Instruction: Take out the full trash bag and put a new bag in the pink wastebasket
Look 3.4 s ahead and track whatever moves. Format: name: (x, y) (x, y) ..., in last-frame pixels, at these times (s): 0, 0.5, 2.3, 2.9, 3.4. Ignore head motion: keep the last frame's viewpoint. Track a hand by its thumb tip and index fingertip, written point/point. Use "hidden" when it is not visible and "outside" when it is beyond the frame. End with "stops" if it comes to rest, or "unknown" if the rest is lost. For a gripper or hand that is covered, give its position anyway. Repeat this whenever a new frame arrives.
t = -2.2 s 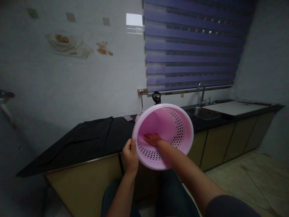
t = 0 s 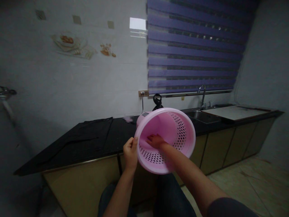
left hand: (136, 137)/(136, 147) (136, 134)/(137, 142) (143, 141)/(139, 139) (141, 140)/(137, 141) (140, 139)/(140, 144)

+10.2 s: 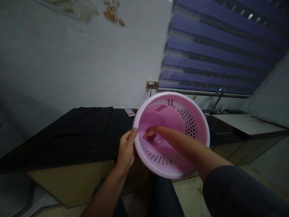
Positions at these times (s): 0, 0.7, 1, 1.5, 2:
pink plastic wastebasket: (170, 134) (161, 124) stops
left hand: (139, 127)/(141, 131) (137, 132)/(139, 135) (139, 138)/(137, 132) (139, 140)/(140, 139) (144, 144)/(140, 136)

